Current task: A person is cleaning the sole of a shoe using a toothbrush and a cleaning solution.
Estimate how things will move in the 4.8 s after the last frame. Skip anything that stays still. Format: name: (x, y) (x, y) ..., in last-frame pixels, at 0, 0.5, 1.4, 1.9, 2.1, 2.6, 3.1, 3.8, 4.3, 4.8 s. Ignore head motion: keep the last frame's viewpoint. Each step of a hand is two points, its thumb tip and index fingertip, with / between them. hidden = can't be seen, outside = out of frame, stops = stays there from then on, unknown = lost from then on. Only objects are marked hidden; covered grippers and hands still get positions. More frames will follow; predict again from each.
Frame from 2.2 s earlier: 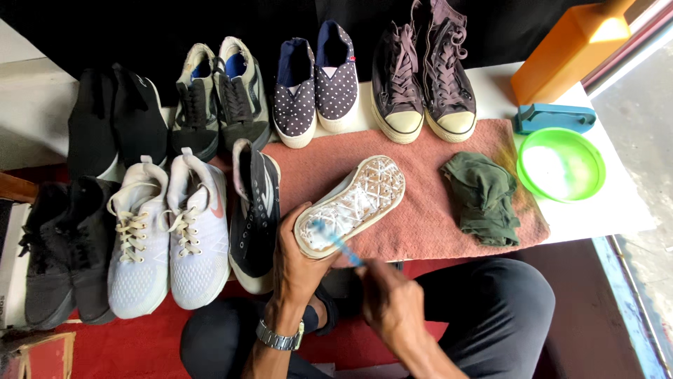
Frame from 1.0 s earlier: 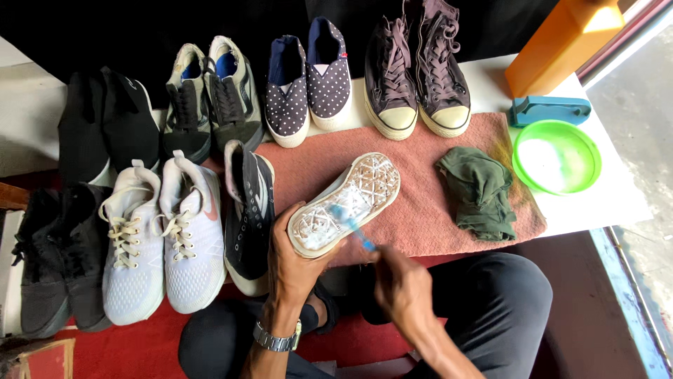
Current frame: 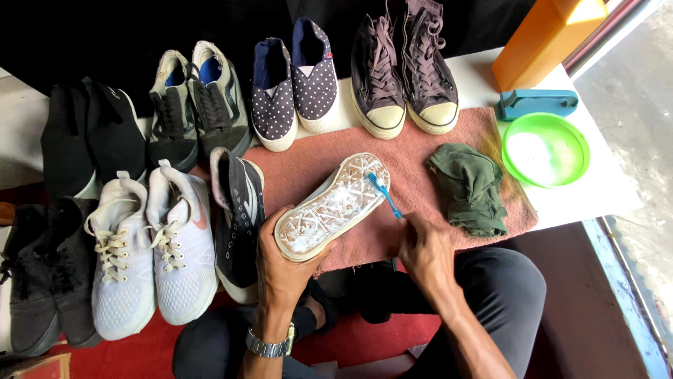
blue toothbrush: (389, 200) (391, 197) (396, 179) (388, 183) (389, 180) (386, 173) (377, 179) (365, 192) (383, 177) (380, 182)
right hand: (405, 225)/(402, 224) (409, 228)/(410, 219) (408, 200)/(409, 203) (401, 209)/(404, 208) (402, 206)/(403, 202) (401, 191)/(400, 191) (397, 212)/(398, 203) (385, 226)/(383, 218) (398, 202)/(401, 201) (396, 212)/(400, 202)

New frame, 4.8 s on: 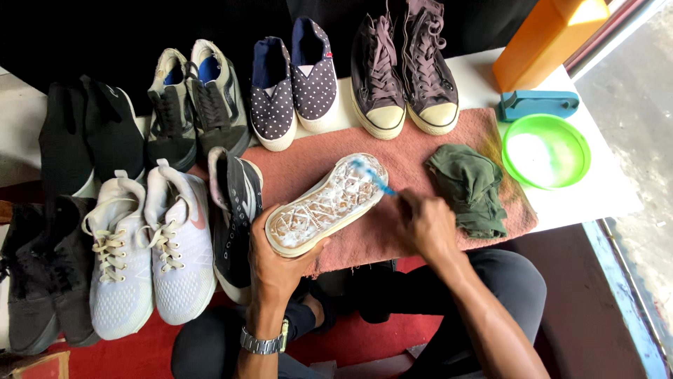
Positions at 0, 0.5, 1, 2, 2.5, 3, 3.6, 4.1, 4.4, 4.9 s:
blue toothbrush: (380, 183) (373, 200) (376, 202) (385, 197) (373, 210) (391, 184) (385, 188) (394, 176) stops
right hand: (395, 214)/(399, 204) (388, 224)/(392, 221) (400, 232)/(397, 226) (407, 225)/(408, 220) (394, 244)/(393, 233) (406, 209)/(406, 210) (398, 212)/(399, 212) (409, 198)/(409, 201) (406, 206)/(404, 202) (409, 199)/(408, 200)

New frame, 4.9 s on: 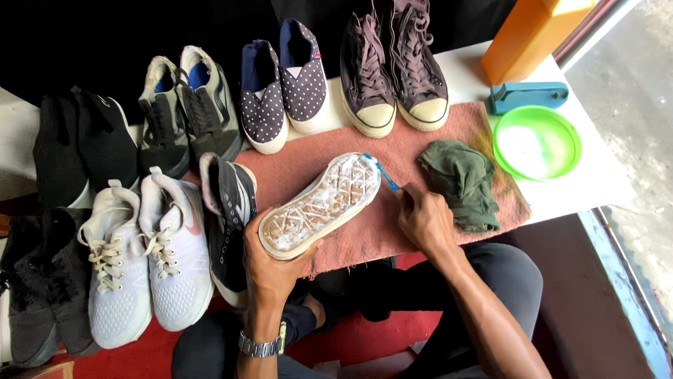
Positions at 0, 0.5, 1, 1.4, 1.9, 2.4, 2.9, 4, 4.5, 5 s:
blue toothbrush: (387, 177) (377, 187) (376, 176) (380, 178) (389, 192) (395, 193) (391, 183) (368, 195) (380, 187) (378, 190)
right hand: (401, 197)/(400, 198) (394, 216)/(396, 208) (393, 199)/(393, 197) (393, 202)/(398, 200) (402, 216)/(410, 219) (412, 215)/(417, 220) (405, 206)/(413, 209) (384, 218)/(385, 220) (399, 214)/(401, 213) (398, 222)/(401, 214)

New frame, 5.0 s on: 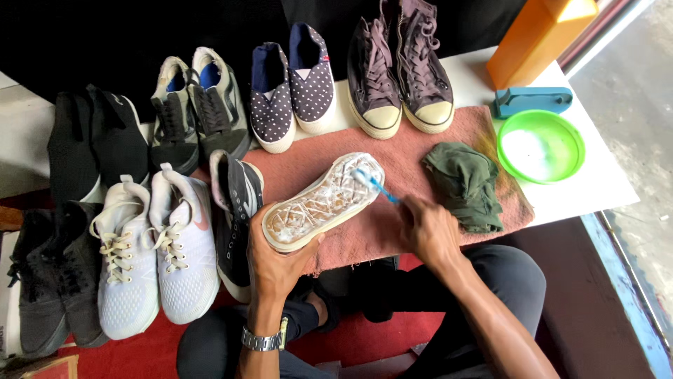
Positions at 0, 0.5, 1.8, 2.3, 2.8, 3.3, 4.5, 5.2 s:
blue toothbrush: (382, 189) (354, 213) (377, 189) (366, 193) (363, 190) (373, 182) (361, 204) (375, 190)
right hand: (401, 222)/(404, 213) (378, 240)/(377, 235) (405, 211)/(402, 206) (392, 218)/(387, 203) (388, 214)/(385, 211) (394, 205)/(393, 202) (386, 226)/(387, 227) (399, 214)/(398, 210)

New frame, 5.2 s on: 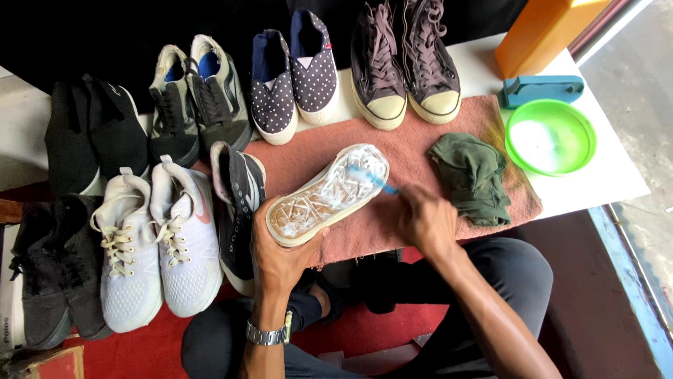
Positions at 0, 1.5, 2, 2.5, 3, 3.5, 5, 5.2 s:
blue toothbrush: (379, 183) (354, 206) (353, 206) (323, 210) (308, 228) (333, 206) (326, 210) (333, 210)
right hand: (403, 208)/(402, 203) (377, 223)/(383, 219) (380, 221)/(385, 222) (347, 226)/(355, 226) (341, 236)/(346, 242) (355, 223)/(363, 222) (351, 226)/(359, 223) (360, 223)/(363, 222)

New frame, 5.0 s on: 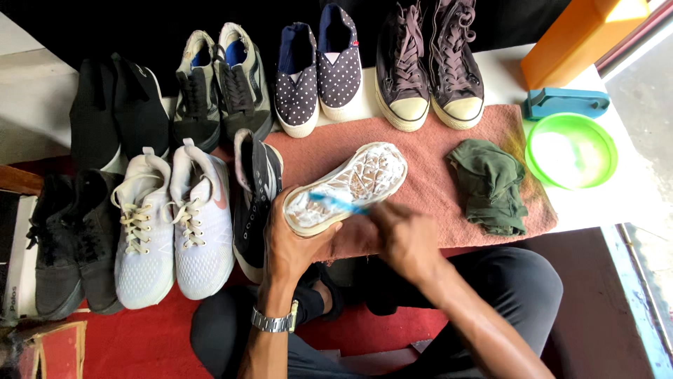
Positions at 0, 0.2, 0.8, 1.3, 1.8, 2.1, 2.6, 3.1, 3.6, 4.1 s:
blue toothbrush: (343, 205) (350, 206) (350, 214) (344, 206) (380, 198) (384, 199) (360, 202) (380, 188) (388, 199) (382, 188)
right hand: (367, 223)/(374, 220) (376, 221)/(379, 219) (381, 227)/(382, 228) (366, 227)/(379, 230) (404, 218)/(407, 213) (408, 219)/(410, 214) (385, 220)/(387, 219) (402, 208)/(407, 206) (410, 222)/(415, 217) (400, 212)/(407, 208)

